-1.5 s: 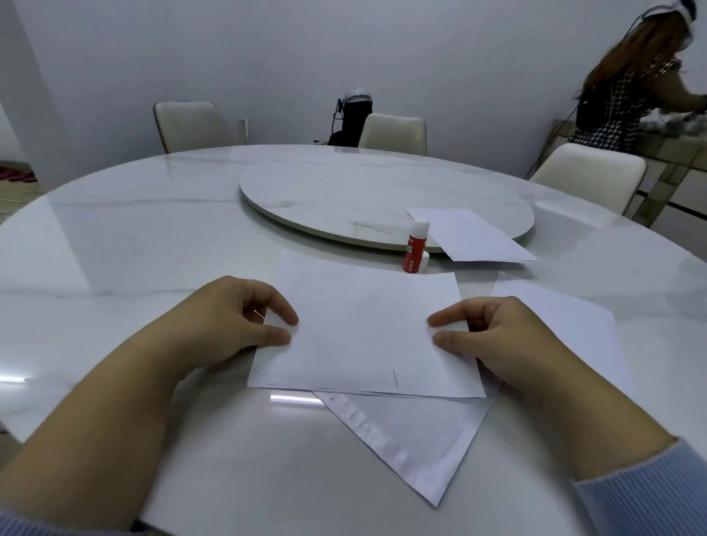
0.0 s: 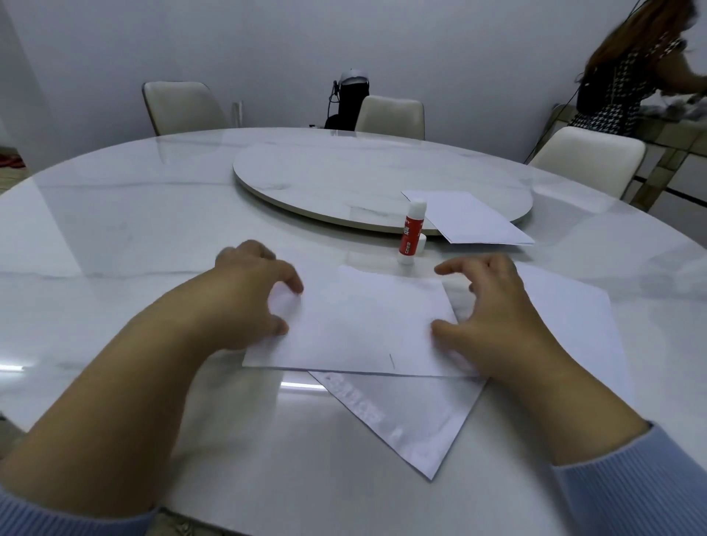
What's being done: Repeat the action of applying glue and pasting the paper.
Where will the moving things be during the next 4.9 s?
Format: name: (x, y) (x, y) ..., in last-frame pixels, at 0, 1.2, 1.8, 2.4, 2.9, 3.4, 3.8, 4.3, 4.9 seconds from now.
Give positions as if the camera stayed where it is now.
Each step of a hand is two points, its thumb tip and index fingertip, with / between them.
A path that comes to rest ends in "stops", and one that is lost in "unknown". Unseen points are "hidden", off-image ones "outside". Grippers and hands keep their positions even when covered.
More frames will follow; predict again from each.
white paper sheet with pen mark: (359, 323) (376, 315) (537, 146) (469, 192) (451, 191) (479, 195) stops
white paper sheet: (403, 409) (403, 409) (403, 409) (386, 345) (388, 344) (358, 328) (355, 331) (359, 338) (356, 337)
red glue stick: (412, 232) (412, 232) (412, 232) (412, 232) (412, 232) (411, 230) (420, 198) (398, 240) (451, 326)
left hand: (290, 309)/(304, 282) (281, 268)/(272, 236) (287, 248)/(303, 241) (374, 317)/(370, 284) (376, 316)/(369, 282) (342, 284)/(372, 274) (354, 295)/(378, 277) (371, 296)/(364, 258) (383, 302)/(360, 257)
right hand: (431, 318)/(431, 271) (404, 303)/(427, 251) (682, 89)/(649, 79) (489, 220)/(482, 233) (476, 213)/(484, 209) (408, 231)/(421, 215) (411, 208)/(419, 203) (392, 240)/(395, 235) (432, 317)/(438, 316)

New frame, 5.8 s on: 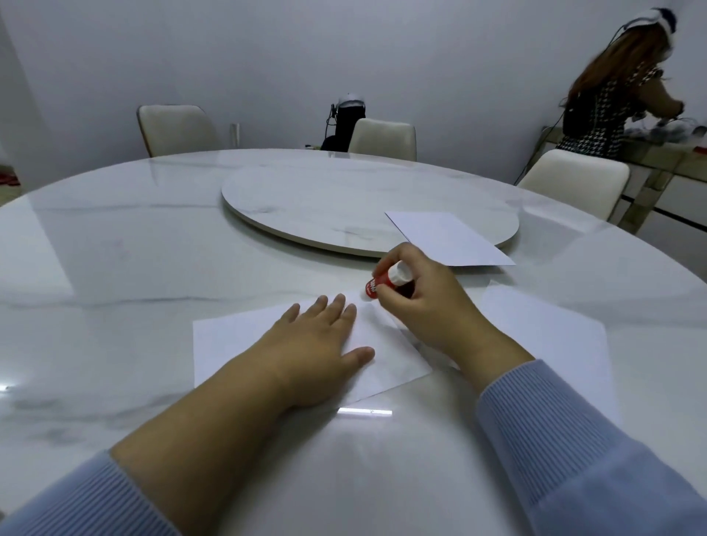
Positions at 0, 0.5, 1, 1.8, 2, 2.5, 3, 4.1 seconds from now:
white paper sheet: (304, 356) (303, 353) (308, 369) (362, 375) (361, 373) (350, 380) (309, 350) (334, 360)
red glue stick: (387, 282) (432, 306) (422, 272) (405, 288) (429, 339) (454, 265) (411, 282) (439, 253)
left hand: (370, 344)/(357, 295) (369, 342)/(364, 300) (353, 340)/(338, 287) (387, 358)/(380, 299) (387, 358)/(380, 300) (385, 339)/(367, 294) (381, 342)/(372, 298) (402, 364)/(415, 318)
right hand: (376, 285)/(376, 275) (429, 294)/(423, 292) (419, 267)/(425, 263) (398, 285)/(397, 280) (424, 328)/(420, 327) (469, 253)/(465, 251) (405, 281)/(403, 274) (429, 262)/(441, 237)

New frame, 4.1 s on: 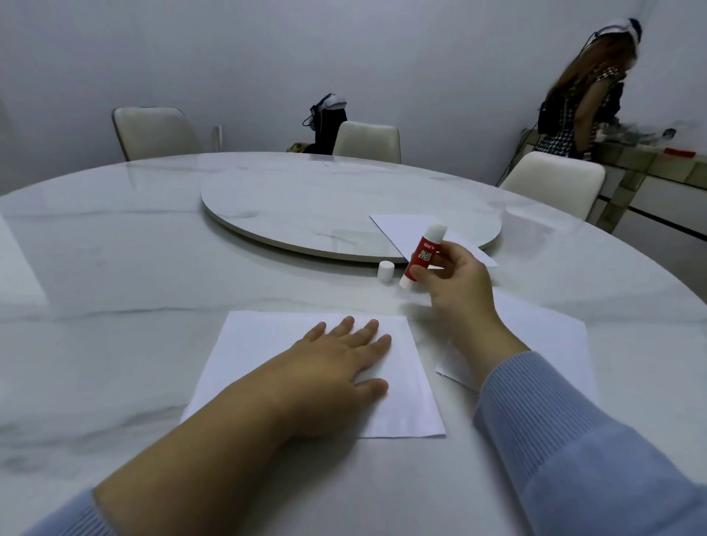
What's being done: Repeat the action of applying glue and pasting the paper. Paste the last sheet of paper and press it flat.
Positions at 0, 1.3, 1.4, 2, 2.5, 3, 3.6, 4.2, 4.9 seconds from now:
white paper sheet: (317, 370) (365, 376) (365, 376) (365, 376) (365, 376) hidden hidden hidden hidden
white paper sheet: (532, 340) hidden hidden (345, 327) (342, 346) (339, 361) (340, 361) (339, 365) (339, 377)
red glue stick: (422, 257) (402, 266) stops
left hand: (387, 372)/(400, 323) (393, 298)/(401, 333) (378, 284)/(393, 324) (266, 324)/(293, 311) (249, 338)/(265, 328) (255, 355)/(262, 347) (253, 365)/(262, 348) (253, 370)/(262, 352) (306, 325)/(298, 279)

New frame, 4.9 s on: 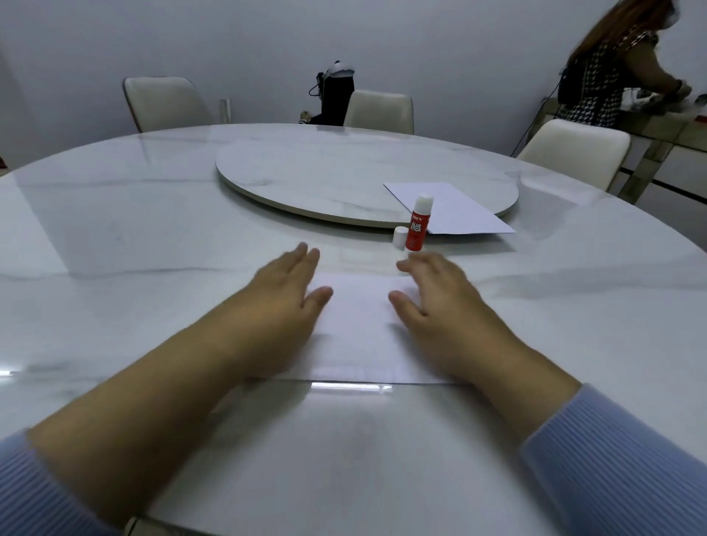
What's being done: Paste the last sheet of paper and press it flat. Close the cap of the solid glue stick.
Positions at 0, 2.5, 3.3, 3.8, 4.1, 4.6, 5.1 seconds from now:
white paper sheet with pen mark: (447, 208) (410, 136) (387, 323) (382, 326) (381, 326) (380, 316) (380, 316)
white paper sheet: (359, 329) (383, 333) hidden hidden hidden hidden hidden
red glue stick: (418, 227) (418, 227) (418, 227) (418, 227) (418, 227) (420, 221) (380, 222)
left hand: (327, 282)/(317, 239) (241, 208)/(294, 231) (300, 292)/(294, 274) (290, 293)/(285, 274) (291, 294)/(279, 272) (283, 236)/(285, 246) (386, 193)/(398, 208)
right hand: (390, 288)/(396, 254) (564, 145)/(554, 85) (454, 320)/(459, 303) (446, 326)/(456, 311) (452, 239)/(462, 233) (407, 226)/(413, 225) (393, 245)/(372, 254)

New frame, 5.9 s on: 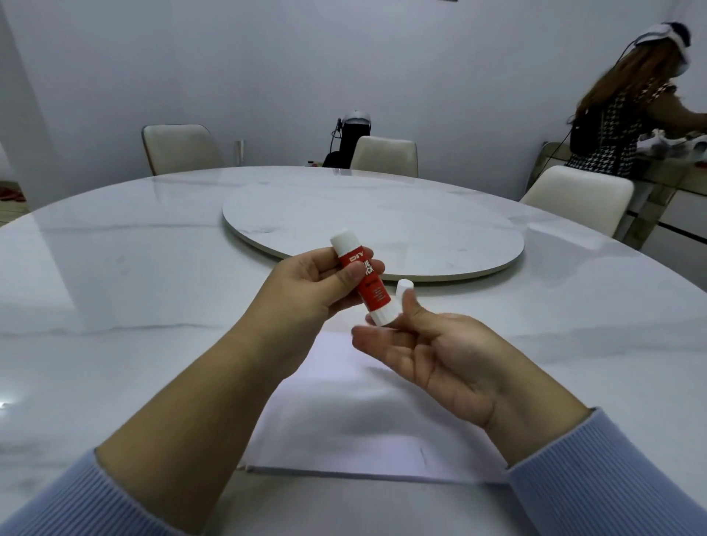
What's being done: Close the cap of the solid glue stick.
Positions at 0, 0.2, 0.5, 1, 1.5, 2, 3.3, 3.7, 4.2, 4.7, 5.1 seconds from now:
red glue stick: (366, 279) (374, 282) (374, 283) (375, 285) (378, 284) (382, 288) (375, 278) (365, 272) (349, 273) (373, 298) (373, 292)
white glue stick cap: (404, 287) (404, 287) (404, 287) (404, 287) (404, 287) (404, 287) (404, 287) (404, 287) (404, 287) (409, 292) (424, 252)
left hand: (364, 264)/(376, 252) (369, 268)/(382, 255) (368, 268)/(380, 255) (366, 266)/(380, 254) (367, 266)/(381, 252) (369, 269)/(382, 254) (362, 267)/(374, 247) (356, 259)/(368, 243) (351, 254)/(361, 245) (377, 282)/(396, 276) (374, 279)/(393, 280)
right hand: (389, 298)/(366, 318) (393, 310)/(373, 313) (391, 312)/(373, 314) (401, 291)/(368, 331) (396, 298)/(371, 315) (405, 282)/(365, 317) (403, 283)/(373, 300) (392, 283)/(377, 292) (401, 310)/(406, 261) (401, 300)/(390, 283) (422, 252)/(425, 233)

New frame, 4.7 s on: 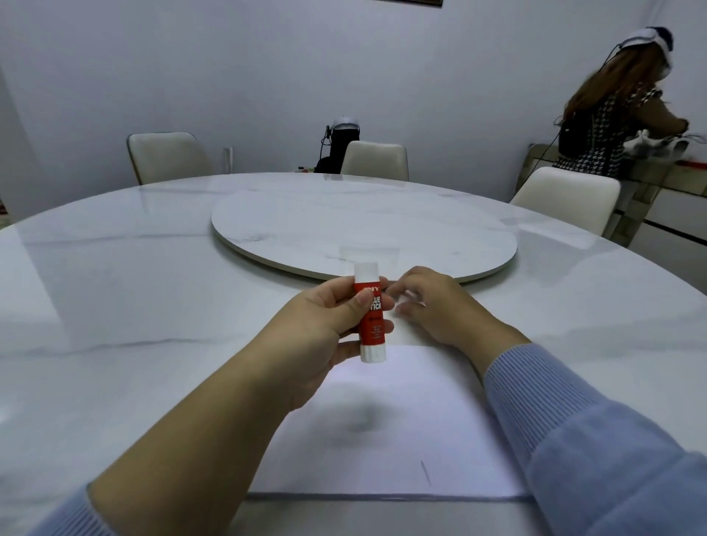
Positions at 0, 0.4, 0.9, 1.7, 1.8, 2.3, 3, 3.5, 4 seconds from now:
red glue stick: (370, 313) (369, 311) (382, 319) (384, 318) (380, 314) (386, 322) (369, 322) (369, 320) (365, 302)
white glue stick cap: (404, 298) (419, 258) (392, 268) (387, 266) (385, 262) (389, 270) (376, 272) (372, 274) (370, 269)
left hand: (372, 291)/(392, 284) (369, 288)/(388, 288) (384, 295)/(403, 294) (382, 291)/(406, 292) (379, 290)/(404, 291) (383, 295)/(407, 296) (370, 295)/(391, 300) (367, 293)/(384, 289) (362, 293)/(374, 278)
right hand: (396, 306)/(385, 290) (417, 257)/(420, 238) (390, 258)/(390, 262) (395, 257)/(376, 246) (402, 249)/(373, 249) (398, 259)/(379, 250) (378, 290)/(371, 258) (372, 291)/(365, 257) (370, 285)/(367, 256)

